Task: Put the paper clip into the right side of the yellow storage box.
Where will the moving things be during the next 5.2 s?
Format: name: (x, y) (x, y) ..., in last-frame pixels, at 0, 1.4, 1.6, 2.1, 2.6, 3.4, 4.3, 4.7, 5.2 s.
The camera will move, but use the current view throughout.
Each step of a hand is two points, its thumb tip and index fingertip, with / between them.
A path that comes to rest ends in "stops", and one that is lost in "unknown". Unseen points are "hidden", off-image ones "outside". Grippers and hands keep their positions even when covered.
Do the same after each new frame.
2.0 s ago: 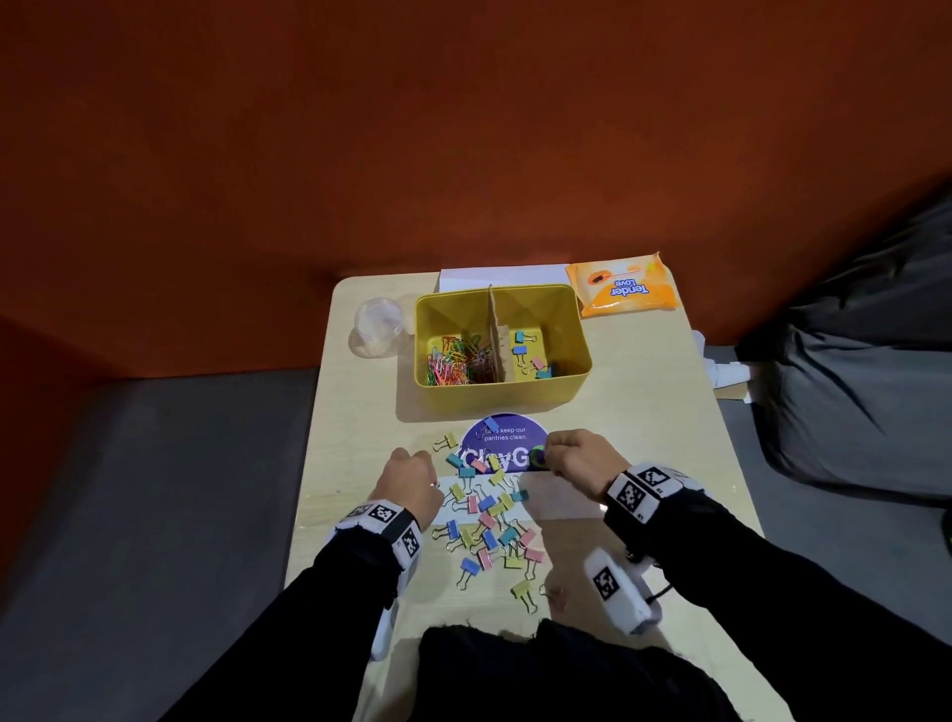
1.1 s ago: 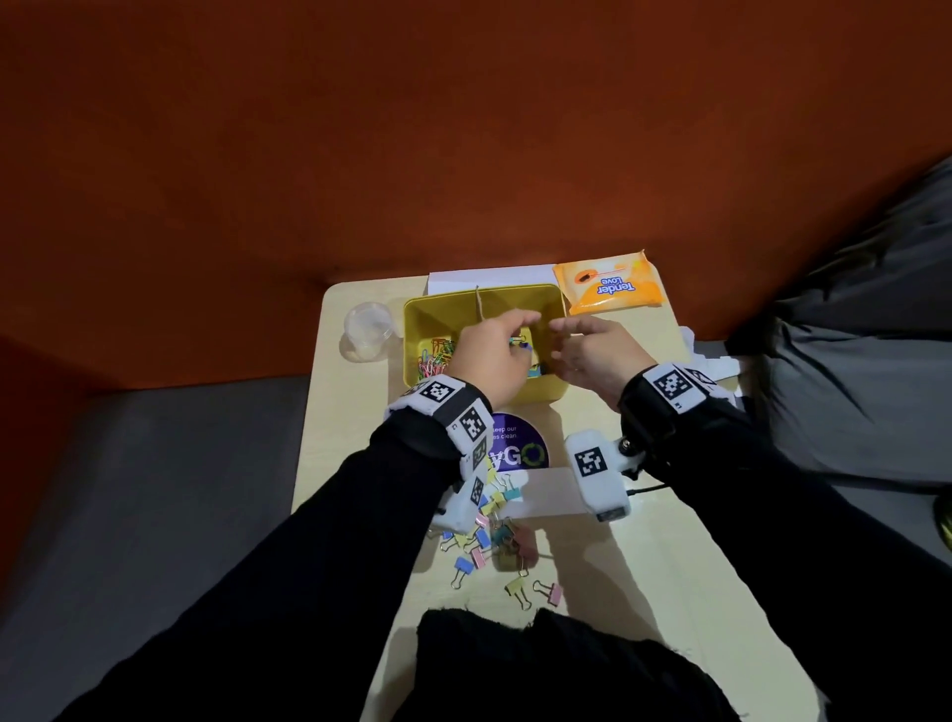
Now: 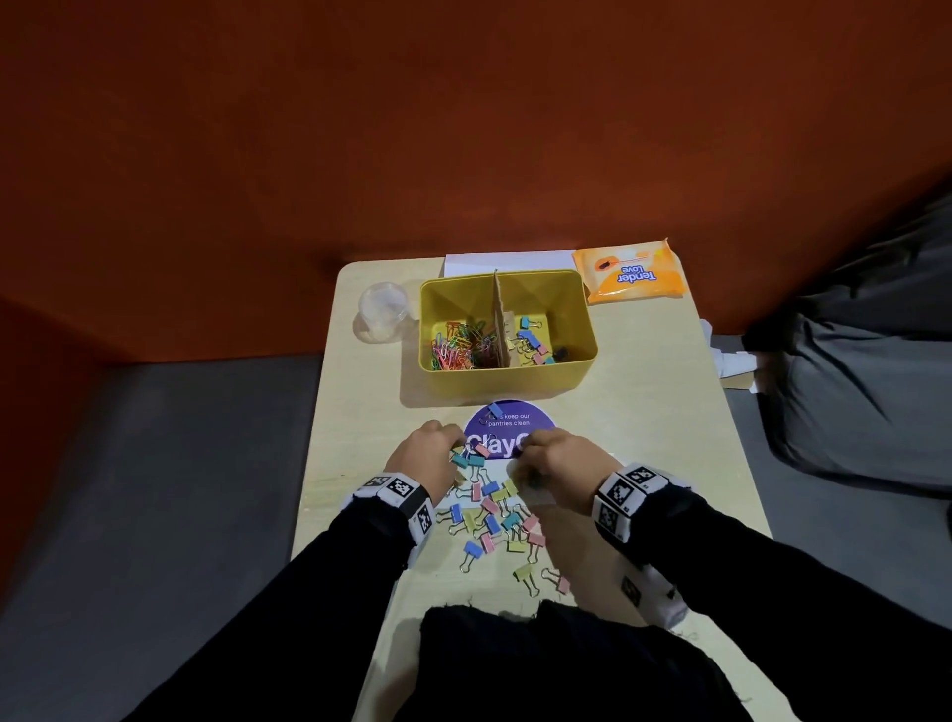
left hand: (447, 458)/(462, 439) (467, 465)/(455, 441) (459, 458)/(452, 438) (454, 463)/(457, 443) (451, 457)/(448, 452) (553, 366)/(548, 359) (523, 317)/(519, 329) (459, 440)/(466, 441) (485, 458)/(493, 433)
right hand: (521, 481)/(517, 472) (526, 468)/(533, 466) (551, 463)/(544, 455) (553, 458)/(571, 469) (541, 486)/(564, 491) (551, 327)/(563, 333) (543, 356)/(537, 368) (506, 448)/(473, 410) (529, 448)/(519, 430)

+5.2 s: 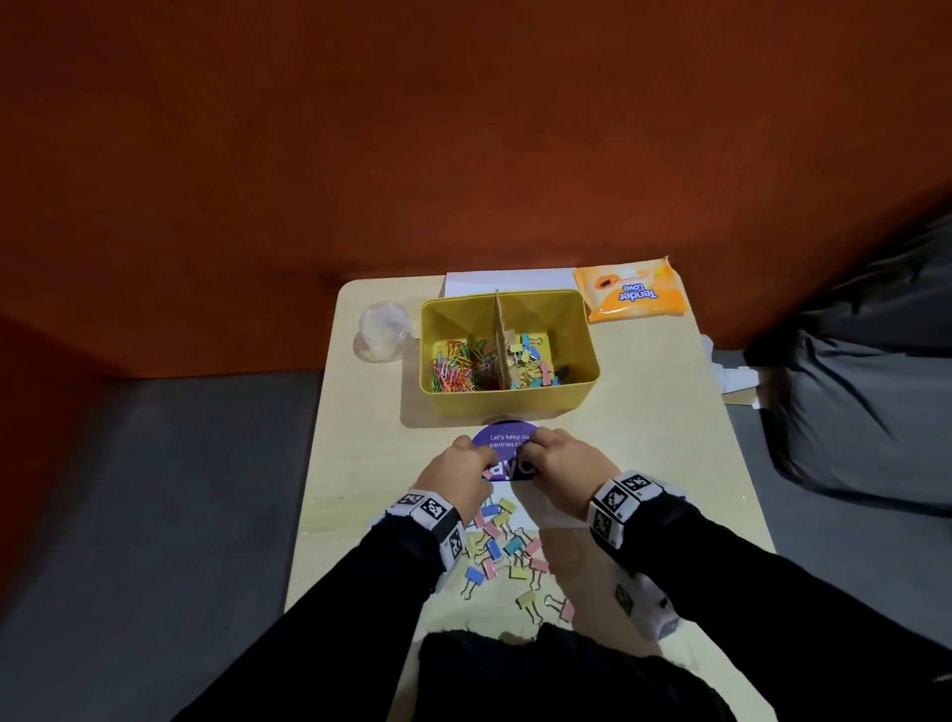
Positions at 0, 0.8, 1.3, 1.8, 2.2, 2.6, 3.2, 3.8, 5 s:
left hand: (486, 481)/(494, 454) (444, 463)/(460, 477) (462, 509)/(463, 495) (469, 505)/(478, 485) (466, 508)/(457, 503) (534, 414)/(525, 411) (530, 346)/(534, 339) (495, 528)/(489, 500) (512, 520)/(504, 506)
right hand: (531, 471)/(521, 451) (508, 487)/(492, 466) (486, 482)/(483, 466) (510, 488)/(512, 459) (513, 502)/(515, 456) (531, 482)/(527, 444) (526, 507)/(530, 464) (544, 526)/(537, 500) (549, 390)/(534, 378)

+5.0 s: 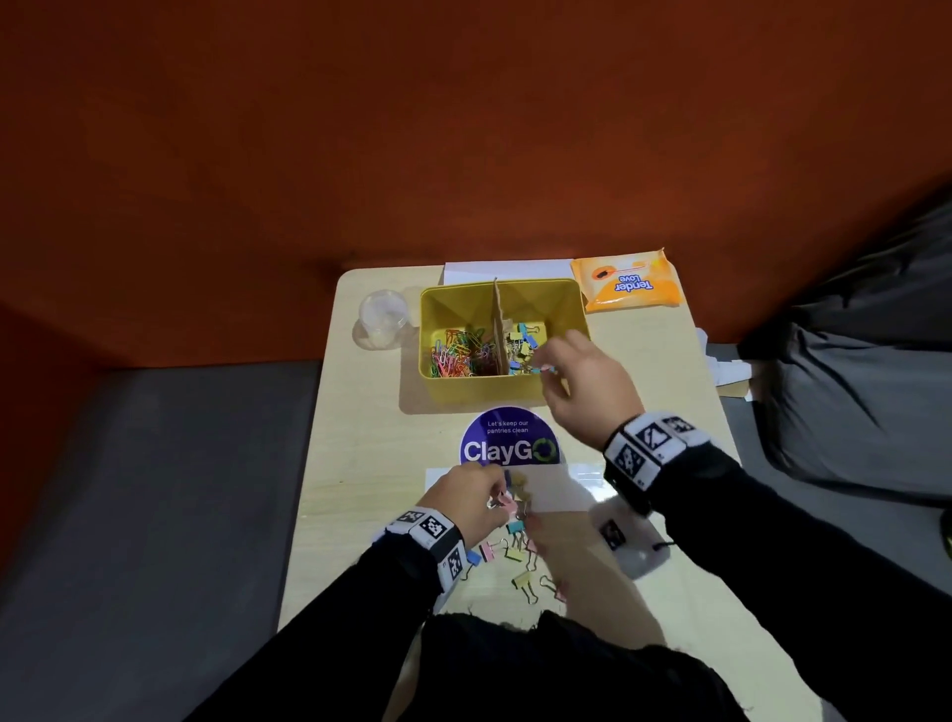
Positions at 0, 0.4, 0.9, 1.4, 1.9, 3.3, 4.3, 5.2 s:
left hand: (509, 503)/(501, 490) (488, 468)/(491, 481) (465, 480)/(462, 493) (461, 481)/(468, 480) (434, 474)/(460, 466) (456, 514)/(441, 495) (544, 365)/(525, 351) (499, 464)/(504, 455)
right hand: (546, 374)/(532, 363) (526, 500)/(497, 476) (518, 519)/(501, 497) (529, 489)/(519, 464) (528, 454)/(512, 442) (543, 456)/(545, 454) (579, 377)/(569, 366) (531, 530)/(516, 511)

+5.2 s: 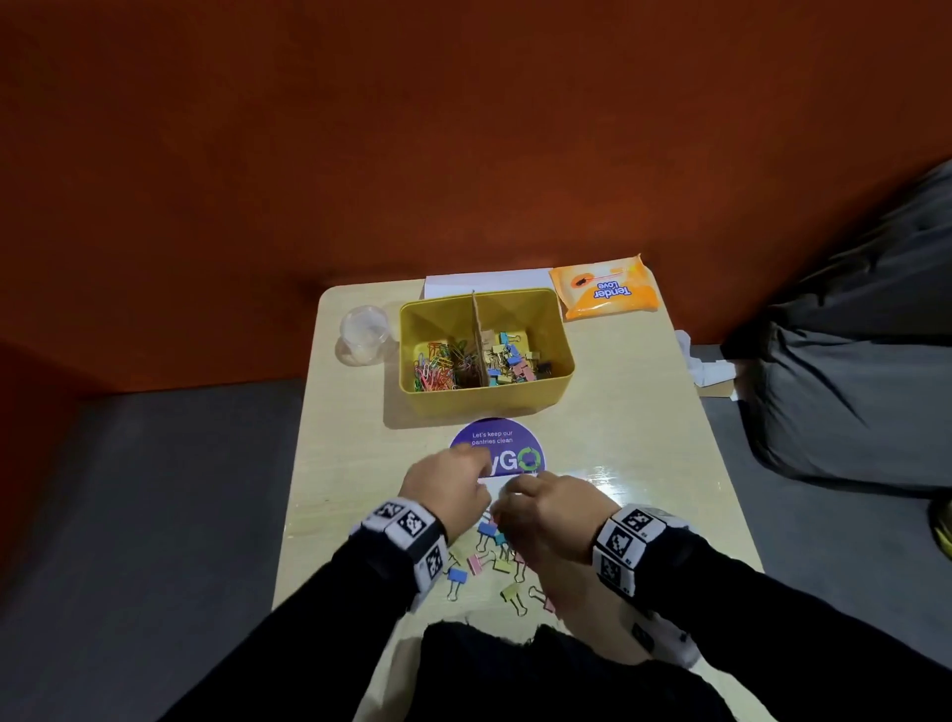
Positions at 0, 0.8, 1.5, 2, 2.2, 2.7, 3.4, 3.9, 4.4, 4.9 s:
left hand: (484, 475)/(488, 466) (486, 500)/(492, 488) (482, 505)/(480, 503) (500, 446)/(508, 432) (514, 376)/(520, 367) (501, 356)/(507, 349) (464, 568)/(464, 539) (464, 560)/(452, 545) (458, 561)/(453, 547) (418, 560)/(434, 570)
right hand: (517, 541)/(503, 522) (528, 503)/(526, 486) (518, 537)/(497, 520) (529, 466)/(537, 466) (544, 384)/(552, 379) (538, 367)/(538, 341) (527, 576)/(488, 544) (537, 555)/(557, 549) (533, 570)/(525, 540) (532, 553)/(542, 551)

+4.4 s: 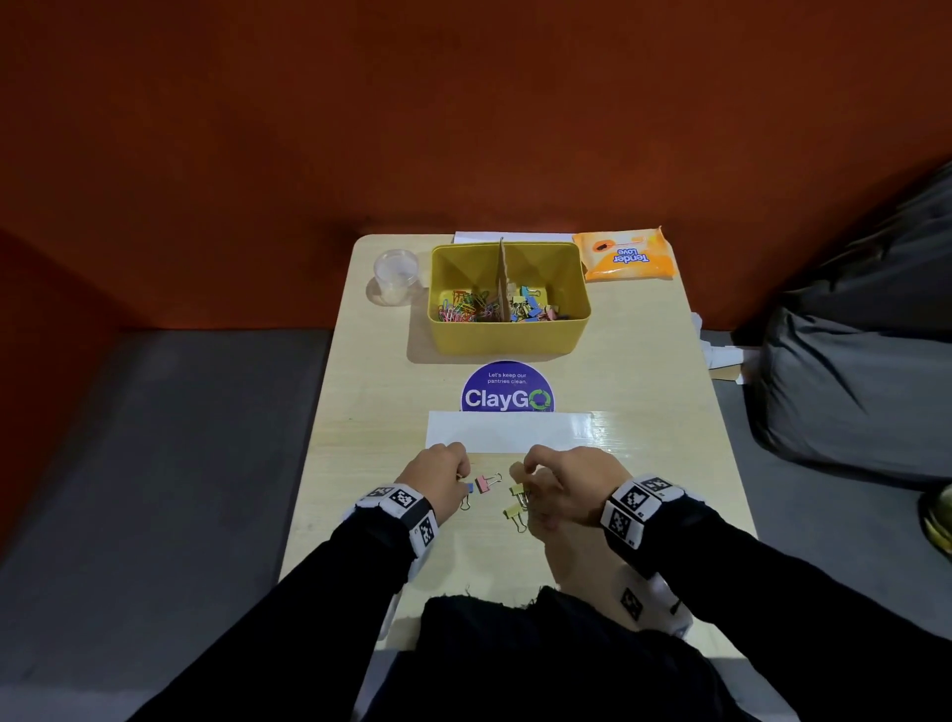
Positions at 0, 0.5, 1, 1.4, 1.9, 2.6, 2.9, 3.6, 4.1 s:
left hand: (467, 480)/(463, 469) (432, 474)/(445, 482) (466, 486)/(463, 476) (465, 491)/(437, 489) (450, 476)/(447, 462) (463, 474)/(457, 472) (503, 414)/(495, 407) (540, 291)/(542, 274) (513, 340)/(522, 333)
right hand: (537, 489)/(531, 465) (537, 474)/(546, 473) (583, 472)/(570, 469) (561, 468)/(579, 472) (575, 483)/(558, 489) (554, 514)/(546, 502) (548, 456)/(568, 465) (557, 305)/(561, 280) (561, 351)/(549, 341)

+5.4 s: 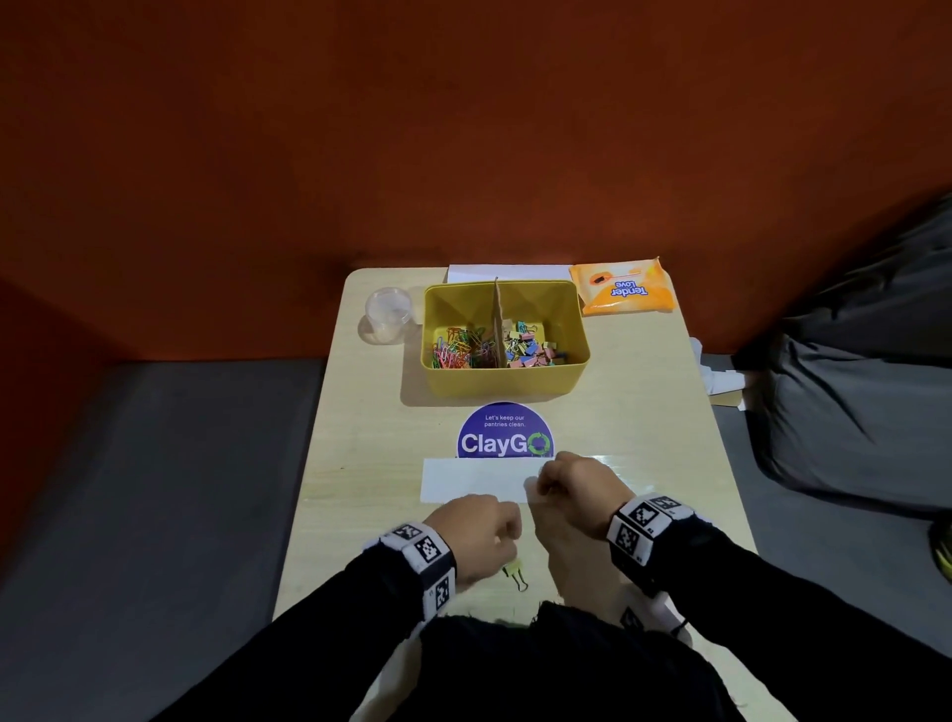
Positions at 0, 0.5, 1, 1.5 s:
yellow binder clip: (513, 570) (521, 566) (526, 580) (534, 441)
left hand: (508, 537)/(512, 531) (504, 566)/(522, 545) (520, 561)/(528, 560) (532, 439)/(532, 429)
right hand: (546, 489)/(539, 484) (553, 489)/(549, 487) (558, 493)/(554, 491) (568, 418)/(559, 399)

